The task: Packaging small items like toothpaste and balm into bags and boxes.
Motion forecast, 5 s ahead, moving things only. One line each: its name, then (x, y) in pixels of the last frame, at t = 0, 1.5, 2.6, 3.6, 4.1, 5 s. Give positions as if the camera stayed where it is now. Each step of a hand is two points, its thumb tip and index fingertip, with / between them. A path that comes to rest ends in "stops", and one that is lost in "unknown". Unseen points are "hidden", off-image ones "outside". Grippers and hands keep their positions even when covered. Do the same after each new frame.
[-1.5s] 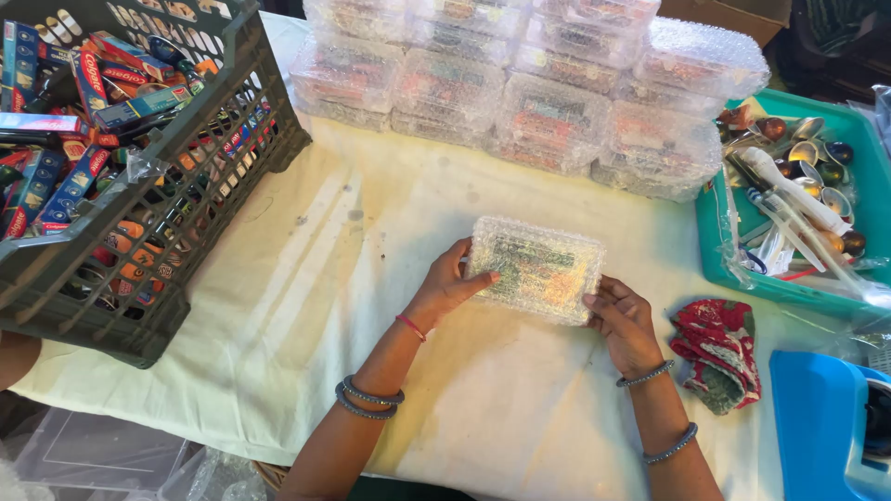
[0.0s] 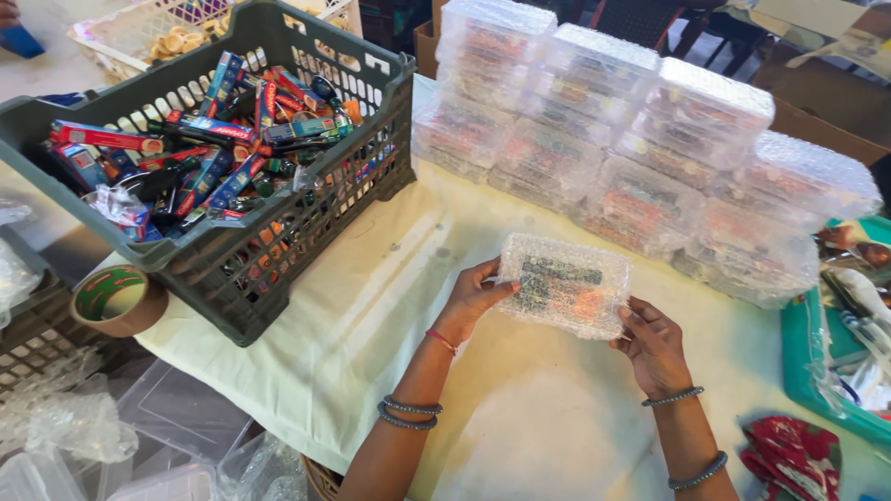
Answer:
bubble-wrapped plastic box: (562, 285) (493, 130) (472, 113) (465, 115) stops
red patterned cloth: (791, 459) (791, 459) hidden hidden hidden (698, 371)
left hand: (517, 286)/(516, 258) (474, 260)/(471, 252) (485, 262)/(482, 255) (486, 261)/(484, 255) (485, 258)/(483, 253) (382, 284)/(381, 276)
right hand: (627, 310)/(620, 297) (538, 149)/(538, 159) (507, 116)/(513, 125) (470, 138)/(486, 112) (482, 175)/(496, 139) (662, 387)/(684, 338)

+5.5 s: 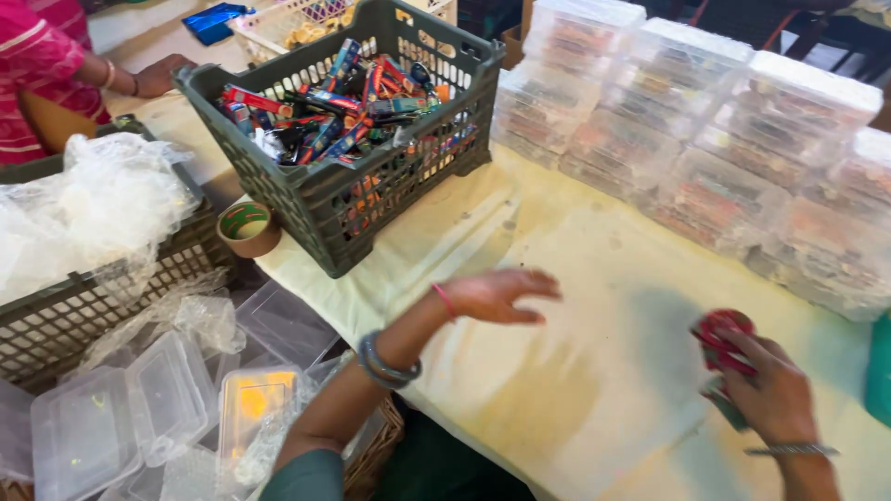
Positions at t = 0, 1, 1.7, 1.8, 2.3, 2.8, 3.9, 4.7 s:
red patterned cloth: (725, 351) (629, 303) (627, 304) (628, 302) (628, 304) (654, 306) (677, 315) (677, 315)
small Colgate toothpaste box: hidden hidden hidden hidden (414, 44) (566, 253) (643, 349) (643, 349)
left hand: (539, 323)/(557, 299) (322, 93)/(322, 87) (335, 118)/(339, 103) (341, 119)/(346, 101) (424, 54)/(406, 34) (606, 249)/(599, 228) (309, 186)/(306, 176) (328, 155)/(328, 136)
right hand: (727, 368)/(730, 333) (621, 333)/(628, 301) (617, 336)/(624, 303) (619, 333)/(625, 301) (620, 333)/(626, 303) (649, 325)/(653, 299) (676, 315)/(683, 298) (674, 313)/(681, 295)

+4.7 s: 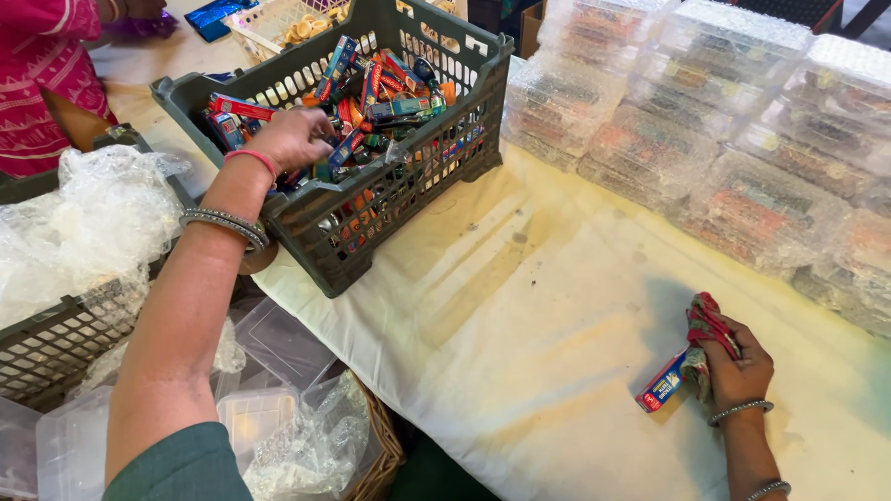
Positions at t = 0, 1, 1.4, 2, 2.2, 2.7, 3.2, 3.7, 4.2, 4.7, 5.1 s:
red patterned cloth: (707, 338) (711, 336) (706, 336) (717, 334) (713, 335) (709, 336) (713, 339) (709, 338) (707, 334) (705, 330) (725, 334)
small dark bottle with green label: hidden hidden (310, 71) (625, 327) stops
small orange packet: hidden hidden hidden hidden hidden hidden hidden hidden hidden (329, 66) (529, 239)
left hand: (330, 163)/(331, 142) (333, 181)/(330, 178) (283, 57)/(298, 52) (572, 291)/(586, 266) (436, 107)/(436, 105) (349, 194)/(352, 190) (364, 194)/(367, 200) (356, 183)/(356, 179) (312, 100)/(312, 95) (312, 34)/(300, 39) (509, 205)/(507, 214)
right hand: (703, 336)/(712, 315) (709, 333)/(718, 314) (706, 334)/(714, 315) (718, 332)/(726, 314) (714, 332)/(721, 315) (710, 333)/(718, 315) (710, 338)/(720, 318) (708, 337)/(716, 317) (706, 332)/(714, 313) (706, 329)/(714, 311) (725, 332)/(737, 314)

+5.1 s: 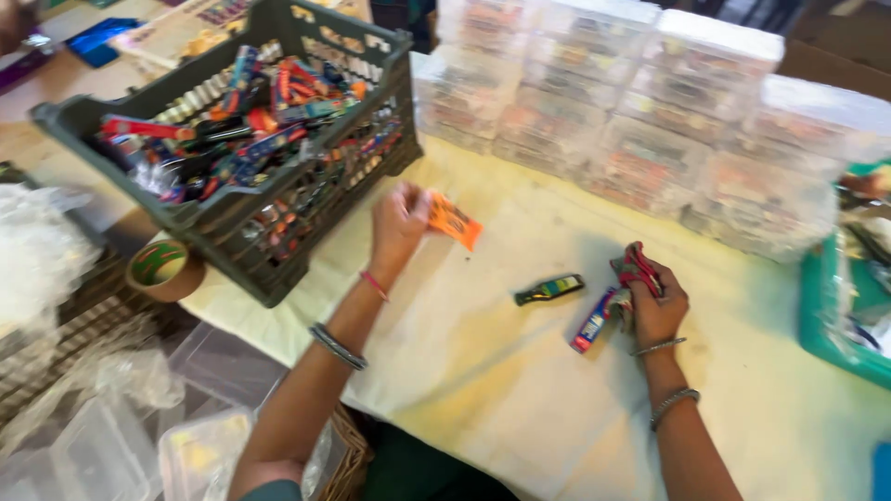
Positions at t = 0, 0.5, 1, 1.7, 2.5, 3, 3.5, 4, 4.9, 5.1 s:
red patterned cloth: (635, 278) (711, 315) (731, 322) (641, 316) (654, 321) (664, 315) (644, 317) (638, 319) (677, 326) (630, 329)
small orange packet: (452, 221) (602, 291) (645, 340) (635, 339) (625, 338) (620, 324) hidden hidden (633, 331) (654, 326)
left hand: (429, 193)/(429, 202) (573, 271)/(573, 280) (601, 349)/(600, 310) (626, 363)/(614, 331) (619, 351)/(616, 330) (611, 326)/(619, 315) (614, 343)/(616, 348) (604, 340)/(611, 342) (616, 327)/(630, 292) (607, 322)/(623, 292)
right hand: (635, 277)/(641, 259) (718, 310)/(729, 297) (738, 316)/(752, 305) (659, 353)/(648, 318) (650, 358)/(649, 324) (660, 354)/(658, 311) (647, 362)/(640, 324) (641, 358)/(635, 326) (674, 352)/(675, 318) (629, 369)/(625, 333)

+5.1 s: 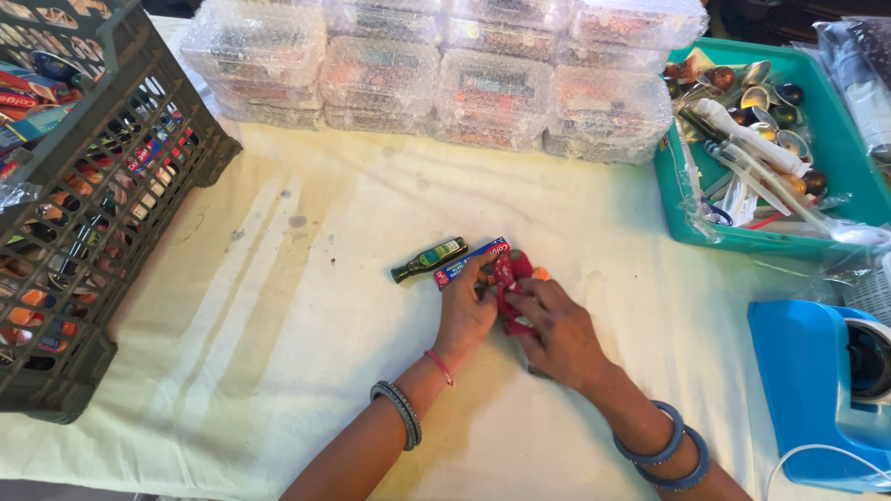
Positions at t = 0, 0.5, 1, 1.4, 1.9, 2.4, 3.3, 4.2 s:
red patterned cloth: (515, 292) (603, 258) (572, 296) (585, 269) (580, 272) (586, 279) (572, 271) (565, 272)
small orange packet: (536, 277) (551, 283) (562, 337) (549, 287) (538, 291) (539, 289) (541, 295) (535, 285)
left hand: (491, 290)/(498, 254) (509, 301)/(532, 283) (535, 332)/(542, 312) (526, 323)/(532, 302) (527, 328)/(531, 303) (525, 326)/(525, 304) (529, 327)/(530, 305) (516, 277)/(520, 285)
right hand: (526, 334)/(511, 298) (608, 279)/(599, 252) (577, 342)/(557, 290) (586, 278)/(582, 245) (580, 304)/(572, 269) (586, 312)/(577, 285) (582, 307)/(567, 269) (575, 311)/(561, 278)

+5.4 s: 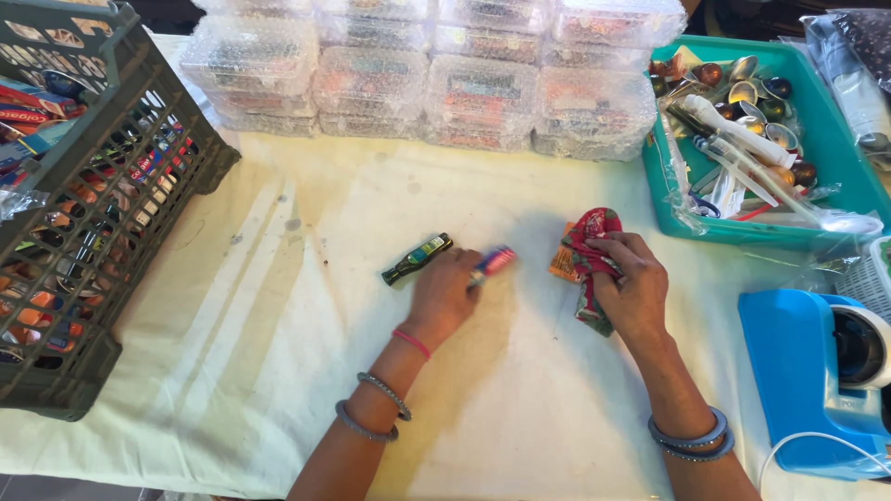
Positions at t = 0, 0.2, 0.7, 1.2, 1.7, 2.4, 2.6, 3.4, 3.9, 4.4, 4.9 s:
red patterned cloth: (594, 255) (573, 258) (535, 270) (516, 275) (517, 272) (555, 261) (545, 264) (533, 262) (552, 264) (520, 275) (548, 265)
small Colgate toothpaste box: (490, 264) (512, 283) (492, 287) (513, 268) (516, 263) (515, 269) (510, 266) (505, 259) (510, 264) (508, 270) (505, 275)
left hand: (476, 291)/(474, 262) (503, 315)/(499, 253) (486, 309)/(467, 296) (494, 289)/(493, 267) (493, 272)/(490, 258) (505, 278)/(505, 264) (501, 276)/(504, 257) (485, 258)/(495, 250) (511, 283)/(509, 260) (505, 291)/(512, 253) (489, 249)/(519, 249)
right hand: (601, 271)/(591, 241) (585, 279)/(571, 247) (543, 307)/(524, 266) (536, 318)/(510, 276) (536, 313)/(513, 272) (560, 294)/(549, 252) (556, 299)/(539, 255) (549, 305)/(528, 259) (557, 291)/(548, 252) (537, 310)/(518, 262) (557, 287)/(546, 242)

